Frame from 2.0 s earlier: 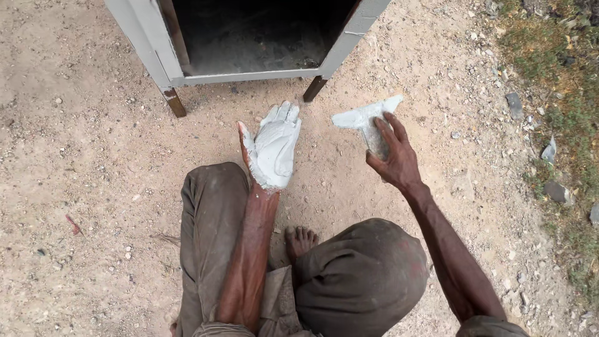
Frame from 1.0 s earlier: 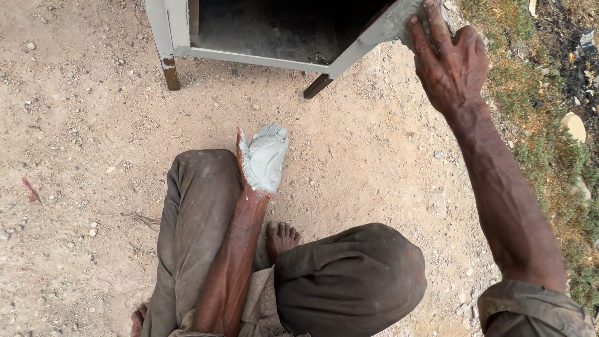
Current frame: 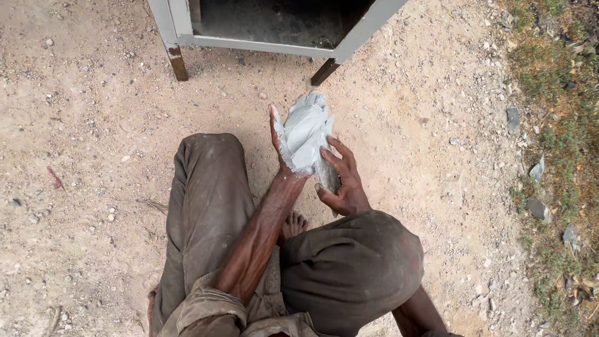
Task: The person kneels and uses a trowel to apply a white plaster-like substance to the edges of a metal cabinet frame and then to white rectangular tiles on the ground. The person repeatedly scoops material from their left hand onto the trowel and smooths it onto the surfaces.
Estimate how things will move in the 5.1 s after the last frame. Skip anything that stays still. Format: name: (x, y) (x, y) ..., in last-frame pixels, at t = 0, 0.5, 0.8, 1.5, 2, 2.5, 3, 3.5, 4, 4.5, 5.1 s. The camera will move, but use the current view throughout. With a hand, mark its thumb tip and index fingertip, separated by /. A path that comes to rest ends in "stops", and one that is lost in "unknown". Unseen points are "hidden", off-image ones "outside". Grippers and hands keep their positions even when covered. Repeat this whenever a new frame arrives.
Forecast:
plaster-coated T-shaped trowel: (320, 154) (409, 42) (392, 17) (462, 23) (368, 143) (358, 125) (350, 50) (348, 52) (406, 121) (314, 160) (344, 139)
left hand: (269, 111)/(307, 96) (245, 112)/(283, 101) (242, 113)/(278, 101) (239, 113)/(275, 100) (267, 124)/(318, 115) (237, 111)/(276, 96) (236, 116)/(270, 103) (238, 118)/(272, 107) (258, 113)/(293, 108) (259, 118)/(293, 104) (254, 87)/(289, 92)
right hand: (323, 190)/(324, 156) (414, 74)/(413, 50) (423, 46)/(411, 23) (464, 61)/(458, 36) (381, 172)/(358, 152) (356, 154)/(365, 123) (372, 69)/(361, 56) (369, 68)/(355, 54) (428, 139)/(407, 121) (322, 192)/(319, 160) (350, 161)/(346, 137)

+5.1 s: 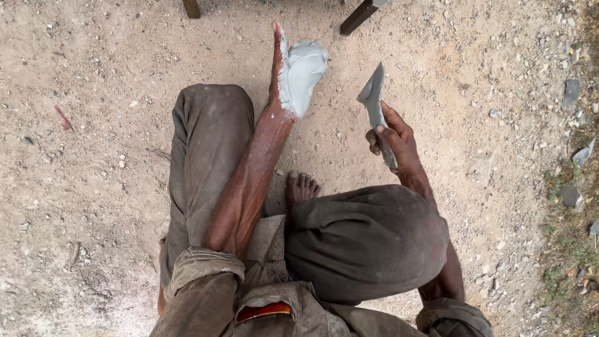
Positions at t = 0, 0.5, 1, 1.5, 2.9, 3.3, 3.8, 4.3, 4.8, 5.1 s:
plaster-coated T-shaped trowel: (373, 101) (394, 2) (395, 5) (472, 25) outside outside (471, 78) (331, 117) (362, 44) (386, 12)
left hand: (275, 29)/(315, 40) (263, 63)/(298, 63) (265, 64)/(298, 67) (279, 61)/(306, 62) (258, 67)/(296, 56) (258, 69)/(294, 60) (278, 57)/(323, 57) (265, 65)/(312, 51) (238, 67)/(283, 55) (243, 68)/(287, 58)
right hand: (377, 126)/(375, 99) (424, 17)/outside (425, 13)/outside (459, 59)/(482, 19) (429, 14)/outside (430, 2)/outside (496, 99)/(475, 87) (335, 154)/(333, 116) (388, 79)/(369, 46) (416, 25)/(391, 15)

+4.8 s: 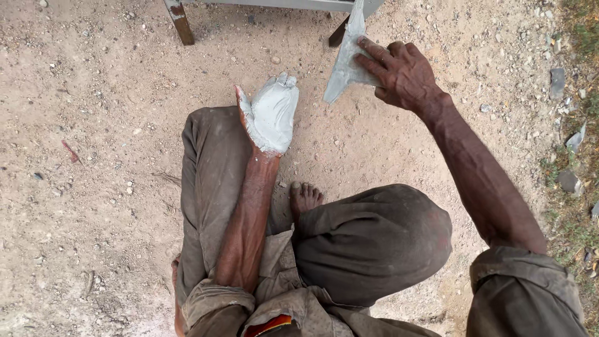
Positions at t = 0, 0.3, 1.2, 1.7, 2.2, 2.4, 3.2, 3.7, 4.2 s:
plaster-coated T-shaped trowel: (352, 58) (372, 28) (392, 115) (352, 38) (411, 45) (364, 115) (357, 124) (356, 130) (332, 124)
left hand: (235, 91)/(277, 75) (240, 91)/(281, 77) (238, 81)/(297, 66) (227, 91)/(275, 77) (243, 86)/(293, 72) (260, 90)/(321, 82) (304, 73)/(327, 93) (342, 90)/(339, 85) (281, 87)/(323, 81)
right hand: (379, 89)/(359, 59) (401, 37)/(377, 30) (384, 141)/(392, 115) (378, 65)/(360, 42) (402, 85)/(416, 37) (382, 140)/(354, 114) (369, 143)/(358, 124) (385, 157)/(350, 134) (328, 167)/(336, 127)

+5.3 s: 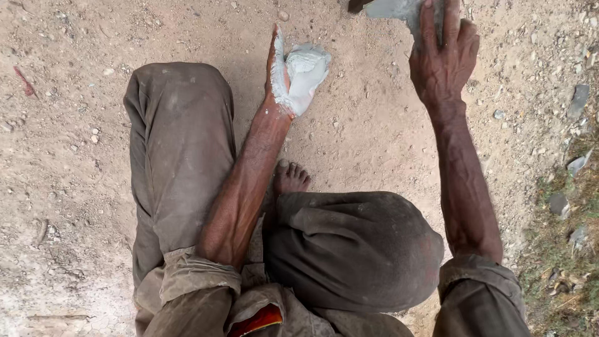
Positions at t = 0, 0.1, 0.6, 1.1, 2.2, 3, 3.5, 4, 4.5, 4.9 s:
plaster-coated T-shaped trowel: (414, 11) (415, 2) outside outside hidden (364, 104) (383, 69) outside outside (482, 63)
left hand: (275, 33)/(310, 41) (272, 37)/(305, 43) (260, 48)/(295, 49) (259, 55)/(293, 58) (259, 55)/(296, 56) (277, 51)/(335, 47) (210, 29)/(262, 13) (228, 48)/(270, 39) (234, 50)/(275, 41) (254, 39)/(291, 39)
right hand: (431, 42)/(435, 3) (436, 30)/outside (447, 9)/outside (470, 5)/outside (454, 6)/outside (347, 144)/(365, 99) (364, 104)/(390, 67) (443, 18)/outside (445, 13)/outside (475, 80)/(504, 46)

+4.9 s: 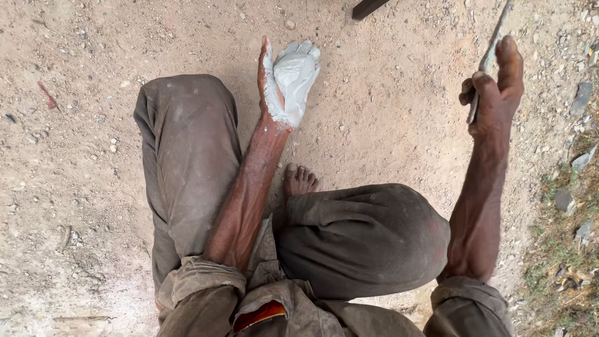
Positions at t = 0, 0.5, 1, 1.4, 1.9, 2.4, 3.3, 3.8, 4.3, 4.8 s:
plaster-coated T-shaped trowel: (487, 64) (326, 109) (343, 64) (304, 56) (358, 60) (353, 25) (149, 45) (162, 50) (121, 83) (137, 100)
left hand: (263, 48)/(298, 46) (264, 53)/(312, 40) outside outside outside outside outside outside outside/(200, 21) outside
right hand: (481, 81)/(508, 47) (327, 150)/(335, 110) (347, 87)/(337, 65) (314, 76)/(301, 55) (362, 85)/(357, 62) (353, 61)/(353, 23) (153, 58)/(155, 42) (167, 67)/(171, 48) (149, 101)/(123, 73) (173, 132)/(126, 99)

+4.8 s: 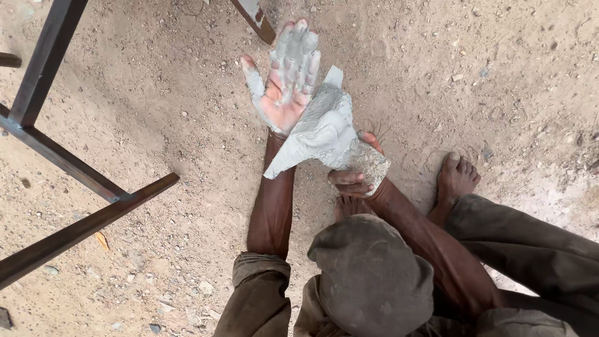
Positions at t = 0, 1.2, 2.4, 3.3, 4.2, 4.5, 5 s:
plaster-coated T-shaped trowel: (329, 137) (293, 137) (247, 21) (242, 77) (243, 29) (261, 36) (251, 35)
left hand: (237, 57)/(287, 31) (243, 55)/(286, 51) (209, 163)/(249, 145) (180, 159)/(220, 134) unknown
right hand: (368, 133)/(326, 142) (323, 173)/(304, 134) (227, 61)/(260, 20) (240, 125)/(253, 72) (221, 76)/(259, 30) (240, 85)/(273, 44) (233, 83)/(263, 42)

